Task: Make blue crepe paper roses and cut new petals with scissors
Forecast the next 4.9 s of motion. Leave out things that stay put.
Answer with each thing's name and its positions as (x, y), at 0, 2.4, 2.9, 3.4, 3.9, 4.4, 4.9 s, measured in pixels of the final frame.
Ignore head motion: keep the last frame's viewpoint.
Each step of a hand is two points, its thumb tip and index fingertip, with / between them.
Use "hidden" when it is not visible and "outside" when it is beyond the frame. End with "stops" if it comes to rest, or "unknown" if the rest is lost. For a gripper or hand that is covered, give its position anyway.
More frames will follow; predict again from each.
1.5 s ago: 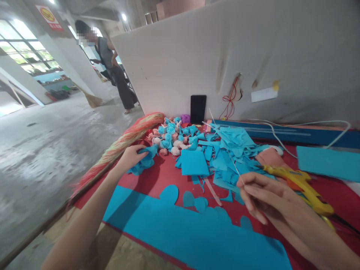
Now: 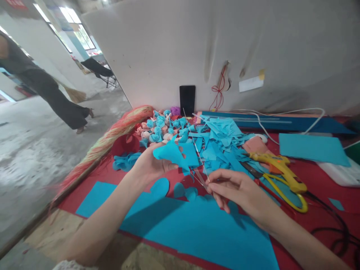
blue crepe paper rose: (170, 155) (173, 189) (170, 196) (148, 201) (216, 156) (199, 135) (181, 144)
thin white stem stick: (197, 150) hidden hidden (186, 176) (159, 150) (145, 160) (147, 173)
left hand: (167, 145)/(173, 143) (181, 173)/(191, 180) (183, 182)/(184, 182) (189, 168)/(187, 176) (153, 133)/(154, 134) (147, 163)/(150, 165) (146, 177)/(148, 180)

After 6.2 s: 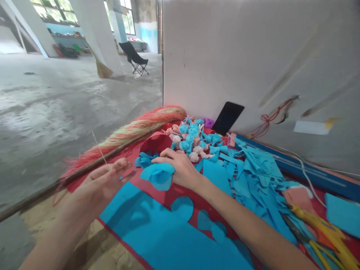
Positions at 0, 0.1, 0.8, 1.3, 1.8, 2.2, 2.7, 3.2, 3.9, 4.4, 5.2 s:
blue crepe paper rose: (159, 175) (156, 172) (173, 183) (158, 155) (157, 154) (158, 154) (161, 150) (164, 157) (161, 157) (160, 154) (159, 154)
thin white stem stick: (125, 165) (121, 163) (146, 182) (141, 167) (143, 164) (145, 163) (148, 158) (143, 165) (141, 171) (153, 169) (143, 168)
right hand: (160, 167)/(151, 163) (158, 165)/(149, 160) (171, 175)/(163, 167) (155, 155)/(153, 148) (158, 155)/(155, 147) (164, 157)/(163, 146) (167, 152)/(169, 142) (171, 151)/(172, 145) (169, 149)/(169, 149) (168, 143)/(169, 143) (167, 143)/(168, 144)

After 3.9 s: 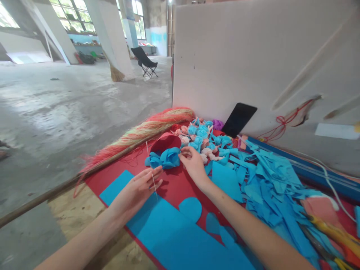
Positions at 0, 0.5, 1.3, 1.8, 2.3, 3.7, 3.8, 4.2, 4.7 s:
thin white stem stick: (152, 170) (163, 168) (154, 167) (148, 165) (148, 171) (148, 172) (148, 172) (150, 174) (193, 195)
left hand: (152, 171)/(154, 171) (163, 168)/(165, 167) (155, 168)/(157, 168) (148, 166)/(149, 168) (148, 167)/(149, 168) (149, 171)/(150, 169) (149, 171)/(150, 169) (151, 172)/(151, 171) (224, 197)/(222, 204)
right hand: (178, 150)/(178, 149) (178, 143)/(179, 143) (177, 144)/(177, 145) (177, 144)/(176, 144) (181, 151)/(183, 150) (173, 150)/(179, 142) (175, 150)/(181, 143) (194, 171)/(194, 163) (313, 226)/(307, 223)

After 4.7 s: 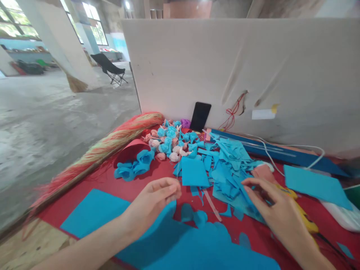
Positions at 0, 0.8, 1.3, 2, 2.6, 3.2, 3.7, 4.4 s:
thin white stem stick: (156, 192) (257, 209) (251, 206) (253, 211) (237, 187) (229, 158) (230, 163) (242, 197)
scissors with red and yellow handles: (268, 202) (268, 202) (268, 202) (266, 208) (303, 226) (286, 213) (267, 218) (247, 224)
left hand: (177, 186)/(176, 192) (262, 212)/(255, 221) (261, 208)/(252, 219) (256, 212)/(248, 222) (236, 191)/(235, 196) (222, 170)/(224, 177) (227, 171)/(223, 180) (244, 198)/(235, 204)
right hand: (244, 188)/(241, 187) (263, 212)/(266, 220) (254, 208)/(255, 217) (285, 227)/(284, 215) outside/(320, 254) outside/(286, 233) unknown

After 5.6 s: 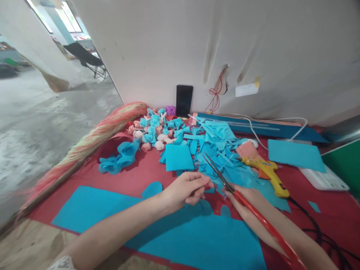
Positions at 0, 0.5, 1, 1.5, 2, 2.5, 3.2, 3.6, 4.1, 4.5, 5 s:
thin white stem stick: (213, 184) (210, 181) (200, 166) (203, 174) (215, 174) (177, 214) (170, 238) (168, 242) (169, 245) stops
scissors with red and yellow handles: hidden (231, 181) (243, 177) (243, 180) stops
large blue paper petal: (152, 191) (152, 191) (152, 191) (152, 191) (152, 191) (154, 193) (153, 199) hidden hidden hidden hidden
small blue paper petal: (185, 199) (185, 199) (185, 199) (185, 199) (185, 199) (185, 199) (185, 199) (185, 199) (185, 199) (184, 199) (177, 200)
left hand: (211, 176)/(212, 188) (210, 175)/(211, 189) (200, 163)/(202, 172) (207, 170)/(207, 170) (191, 164)/(193, 166) (155, 185)/(162, 181) (163, 191)/(172, 186) (157, 193)/(171, 199) (161, 197)/(176, 198) (173, 211)/(184, 202) (170, 197)/(178, 193)

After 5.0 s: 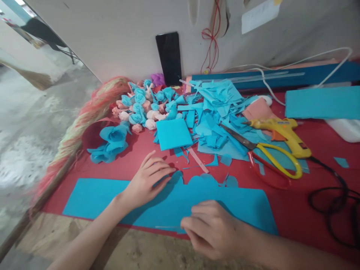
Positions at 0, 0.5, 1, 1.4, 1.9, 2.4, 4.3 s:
square of blue crepe paper: (174, 133) (174, 133) (174, 133) (174, 133) (174, 133) (174, 133) (207, 172)
left hand: (167, 178)/(175, 172) (173, 181)/(178, 182) (137, 160)/(142, 157) (147, 171)/(151, 166) (146, 172)/(149, 165) (160, 148)/(161, 144) (195, 151)/(191, 159)
right hand: (192, 227)/(189, 234) (192, 226)/(188, 234) (192, 226)/(191, 236) (188, 228)/(186, 235) (193, 208)/(187, 212) (206, 163)/(201, 165) unknown

